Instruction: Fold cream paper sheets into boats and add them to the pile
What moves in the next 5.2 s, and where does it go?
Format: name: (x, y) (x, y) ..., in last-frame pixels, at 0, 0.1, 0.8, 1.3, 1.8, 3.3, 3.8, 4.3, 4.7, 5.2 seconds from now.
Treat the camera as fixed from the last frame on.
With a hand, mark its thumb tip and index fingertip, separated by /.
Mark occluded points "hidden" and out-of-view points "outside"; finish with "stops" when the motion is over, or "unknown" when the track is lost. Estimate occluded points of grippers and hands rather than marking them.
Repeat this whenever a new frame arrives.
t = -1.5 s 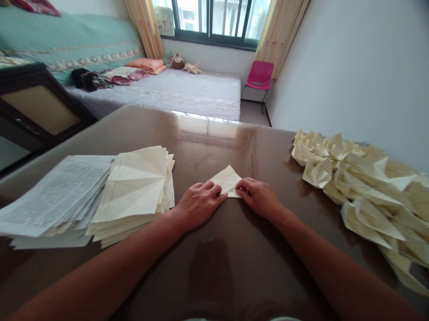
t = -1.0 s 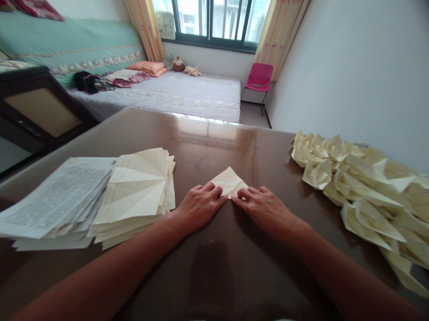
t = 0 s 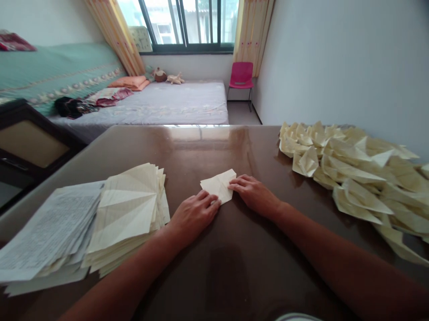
folded cream paper sheet: (220, 185) (219, 184) (219, 193) (221, 191) (222, 192) (216, 194) (216, 194) (218, 193) (223, 208) (226, 204)
left hand: (217, 210)/(223, 203) (214, 208)/(220, 202) (223, 216)/(225, 215) (220, 200)/(215, 205) (218, 198)/(215, 203) (231, 229)/(229, 208) (221, 221)/(220, 207) (219, 209)/(214, 212) (214, 201)/(223, 192) (221, 214)/(219, 200)
right hand: (237, 191)/(227, 189) (235, 192)/(226, 190) (232, 200)/(227, 201) (232, 206)/(229, 204) (231, 206)/(226, 201) (233, 209)/(228, 207) (234, 210)/(230, 208) (235, 200)/(228, 199) (234, 198)/(227, 198) (236, 221)/(227, 201)

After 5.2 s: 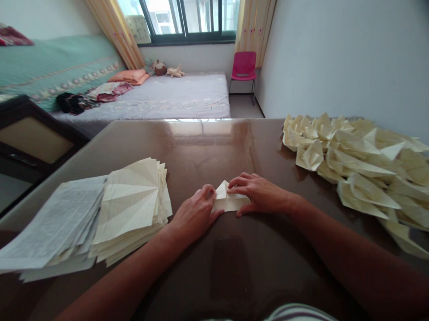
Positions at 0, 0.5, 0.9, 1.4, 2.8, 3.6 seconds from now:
left hand: (221, 208)/(220, 195) (220, 211)/(225, 201) (220, 209)/(224, 200) (220, 208)/(223, 203) (221, 203)/(224, 198) (216, 188)/(215, 190)
right hand: (237, 215)/(228, 195) (233, 212)/(230, 199) (233, 206)/(228, 200) (237, 204)/(231, 197) (236, 199)/(230, 197) (240, 187)/(244, 188)

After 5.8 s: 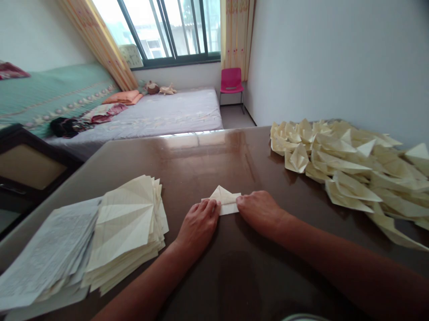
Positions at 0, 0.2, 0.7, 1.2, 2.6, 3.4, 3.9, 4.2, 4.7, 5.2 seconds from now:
folded cream paper sheet: (224, 200) (226, 201) (226, 199) (221, 180) (217, 199) (228, 204) (227, 204) (226, 204) (227, 204) (230, 201)
left hand: (214, 217)/(220, 205) (215, 216)/(220, 205) (216, 212)/(219, 205) (215, 200)/(219, 193) (211, 206)/(205, 205) (212, 207)/(209, 198) (208, 201)/(208, 202) (212, 205)/(211, 208) (215, 215)/(218, 209) (220, 216)/(217, 209)
right hand: (242, 205)/(240, 207) (237, 196)/(239, 192) (236, 193)/(239, 194) (219, 211)/(214, 197) (223, 214)/(214, 207) (230, 192)/(229, 192) (231, 192)/(228, 189) (231, 191)/(228, 188) (231, 191)/(227, 188) (244, 181)/(244, 183)

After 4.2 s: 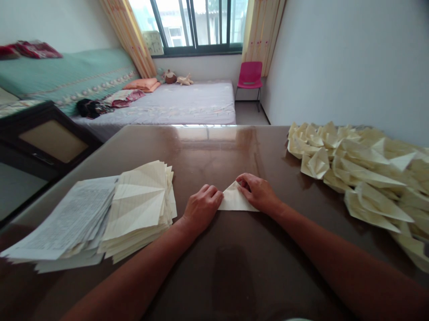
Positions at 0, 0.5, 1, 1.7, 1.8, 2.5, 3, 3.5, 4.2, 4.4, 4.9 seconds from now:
folded cream paper sheet: (235, 199) (235, 199) (239, 197) (232, 197) (232, 197) (232, 197) (230, 197) (228, 195) (226, 194) stops
left hand: (221, 198)/(219, 201) (223, 208)/(226, 202) (228, 210)/(225, 202) (226, 209)/(229, 198) (225, 209)/(228, 197) (232, 218)/(228, 200) (225, 214)/(227, 201) (222, 211)/(224, 208) (217, 199)/(219, 195) (217, 199)/(219, 195) (218, 205)/(232, 197)
right hand: (240, 187)/(238, 183) (240, 186)/(237, 183) (255, 178)/(255, 181) (243, 194)/(243, 195) (241, 194)/(242, 194) (243, 194)/(241, 196) (244, 205)/(240, 206) (242, 203)/(244, 205) (236, 191)/(240, 194) stops

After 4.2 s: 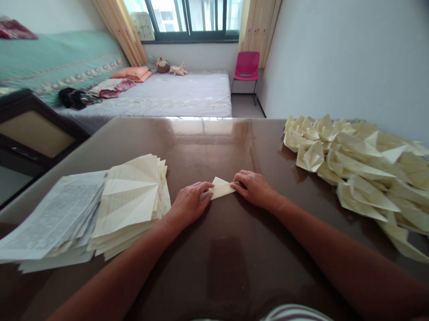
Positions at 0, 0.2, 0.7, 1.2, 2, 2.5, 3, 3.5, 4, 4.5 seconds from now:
folded cream paper sheet: (221, 188) (222, 188) (223, 186) (223, 186) (223, 187) (223, 186) (223, 186) (223, 187) (223, 174) (222, 173)
left hand: (212, 193)/(215, 189) (212, 193)/(215, 189) (214, 200)/(227, 191) (216, 206)/(222, 195) (209, 205)/(213, 198) (211, 202)/(217, 192) (213, 204)/(221, 193) (213, 204)/(221, 196) (206, 182)/(204, 181) (206, 178)/(206, 176)
right hand: (232, 185)/(235, 188) (232, 185)/(236, 186) (233, 184)/(235, 185) (239, 202)/(235, 198) (242, 196)/(238, 194) (236, 186)/(238, 188) (233, 187)/(235, 192) (233, 186)/(238, 193) (239, 175)/(242, 185) (237, 176)/(241, 185)

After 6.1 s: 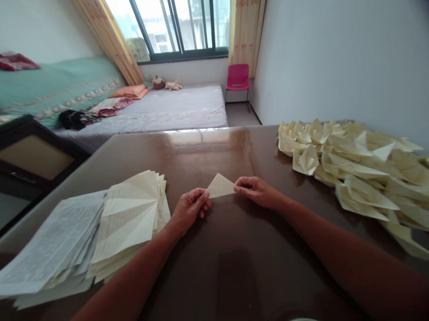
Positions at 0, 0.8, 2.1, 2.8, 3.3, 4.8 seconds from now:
folded cream paper sheet: (220, 186) (221, 184) (218, 203) (226, 208) (225, 208) (230, 205)
left hand: (211, 193)/(210, 201) (211, 194)/(213, 201) (219, 205)/(220, 182) (223, 206)/(226, 187) (216, 205)/(220, 200) (227, 222)/(233, 211)
right hand: (235, 190)/(237, 195) (236, 188)/(234, 193) (226, 212)/(221, 187) (227, 200)/(226, 196) (232, 202)/(226, 198) (238, 202)/(235, 201)

